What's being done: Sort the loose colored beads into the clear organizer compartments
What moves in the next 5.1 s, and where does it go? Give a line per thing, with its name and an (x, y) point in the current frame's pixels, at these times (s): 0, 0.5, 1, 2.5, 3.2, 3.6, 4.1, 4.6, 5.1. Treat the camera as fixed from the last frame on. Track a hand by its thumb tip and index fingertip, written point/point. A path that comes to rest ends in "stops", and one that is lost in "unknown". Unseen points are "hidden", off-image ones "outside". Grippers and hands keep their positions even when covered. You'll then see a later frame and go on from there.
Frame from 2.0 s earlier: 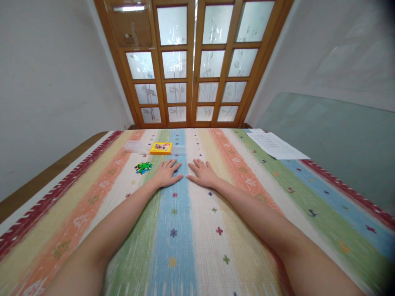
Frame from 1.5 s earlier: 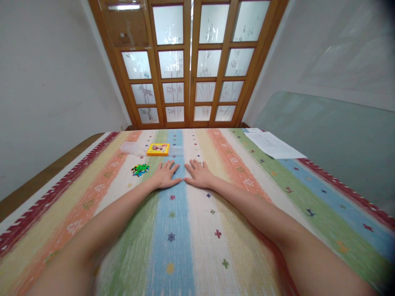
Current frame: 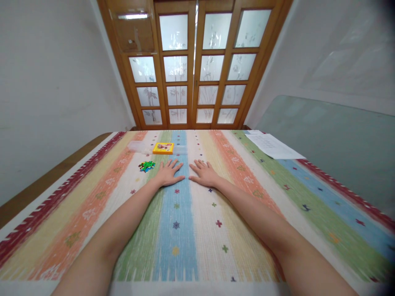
pile of colored beads: (147, 166) (147, 166) (147, 166) (147, 166) (151, 164) (169, 164) (189, 168) (185, 168) (185, 168)
clear hinged plastic box: (136, 150) (136, 150) (136, 150) (136, 150) (136, 150) (136, 150) (136, 150) (144, 151) (151, 152)

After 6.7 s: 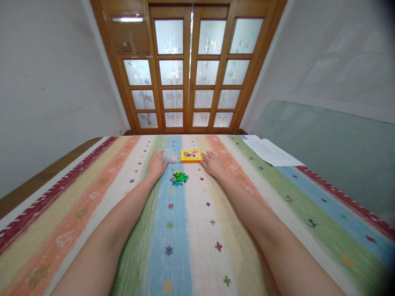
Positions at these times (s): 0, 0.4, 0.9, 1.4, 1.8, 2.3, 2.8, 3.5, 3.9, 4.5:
flat clear plastic box: (207, 155) (207, 155) (207, 155) (207, 155) (207, 155) (209, 158) (189, 160) (192, 159) (189, 157) (208, 157)
clear plastic box: (169, 155) (171, 154) (169, 154) (164, 154) (152, 153) (146, 157) stops
left hand: (168, 162)/(163, 151) (167, 161)/(163, 151) (168, 161)/(163, 150) (162, 159)/(160, 151) (147, 156)/(147, 152) (141, 161)/(144, 156) (186, 164)/(184, 152) (192, 170)/(189, 154) (185, 163)/(182, 152) (181, 164)/(180, 155)
right hand: (201, 162)/(202, 154) (202, 161)/(202, 154) (203, 161)/(204, 154) (207, 161)/(206, 154) (210, 162)/(208, 155) (212, 160)/(214, 154) (192, 166)/(191, 158) (202, 155)/(200, 155) (196, 160)/(196, 157) (214, 158)/(212, 159)

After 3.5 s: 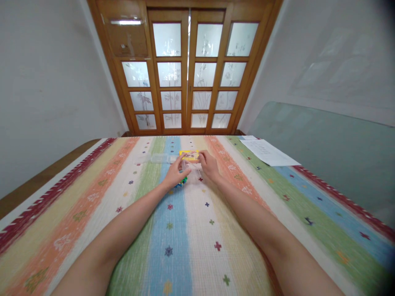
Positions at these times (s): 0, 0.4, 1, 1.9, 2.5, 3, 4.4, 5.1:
flat clear plastic box: (191, 160) (188, 158) (207, 158) stops
left hand: (191, 171)/(188, 155) (184, 164)/(181, 153) (180, 165)/(179, 156) (182, 169)/(181, 159) (182, 169)/(181, 159) (184, 171)/(186, 164) (185, 170)/(186, 166) (183, 169)/(184, 168)
right hand: (201, 156)/(198, 156) (195, 161)/(195, 158) (213, 159)/(211, 160) (212, 158)/(212, 161) (191, 163)/(188, 155) (197, 146)/(196, 145) (203, 164)/(204, 165) (203, 163)/(204, 165)

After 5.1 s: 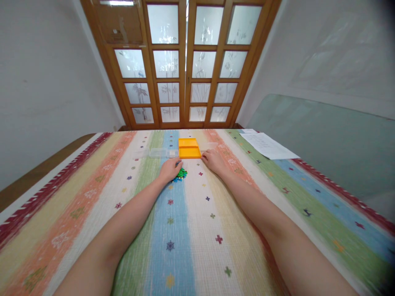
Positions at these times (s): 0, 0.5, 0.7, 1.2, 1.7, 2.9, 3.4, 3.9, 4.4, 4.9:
small clear box with white label: (172, 153) (172, 153) (172, 153) (173, 155) (173, 155) (182, 154) (175, 154) stops
left hand: (182, 163)/(183, 162) (180, 162)/(182, 161) (174, 158)/(176, 155) (169, 159)/(171, 153) (170, 160)/(172, 152) (178, 162)/(180, 151) (171, 159)/(173, 150) stops
right hand: (203, 157)/(203, 158) (203, 157)/(203, 158) (206, 157)/(204, 157) (209, 154)/(207, 154) (205, 155)/(202, 155) (190, 151)/(187, 148) (192, 151)/(189, 148) (193, 155)/(190, 154) (189, 159)/(188, 158) (188, 159)/(186, 159)

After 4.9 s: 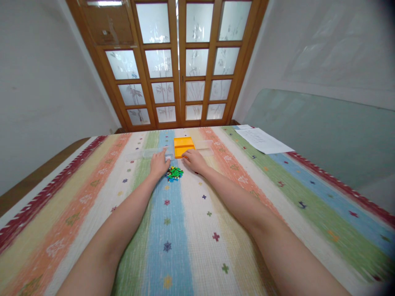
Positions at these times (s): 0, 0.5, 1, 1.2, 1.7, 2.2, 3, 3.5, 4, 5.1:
left hand: (169, 160)/(167, 150) (174, 161)/(170, 154) (175, 162)/(172, 153) (175, 162)/(173, 153) (170, 159)/(172, 157) (172, 160)/(174, 158) (164, 158)/(166, 156) stops
right hand: (184, 159)/(182, 158) (183, 159)/(183, 159) (183, 159)/(183, 159) (183, 159)/(182, 159) (184, 160)/(183, 160) (183, 160)/(182, 161) (202, 156)/(199, 155) (199, 155)/(198, 156) stops

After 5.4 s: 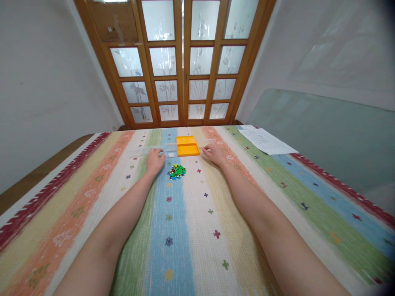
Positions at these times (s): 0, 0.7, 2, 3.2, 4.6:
clear hinged plastic box: (150, 150) (148, 153) (177, 152) (173, 154) (155, 153)
left hand: (162, 154)/(163, 151) (156, 159)/(157, 152) (180, 155)/(180, 147) (164, 144)/(166, 145) (150, 158)/(152, 158)
right hand: (203, 150)/(203, 151) (202, 149)/(202, 151) (179, 153)/(180, 147) (177, 157)/(178, 146) (188, 152)/(187, 147)

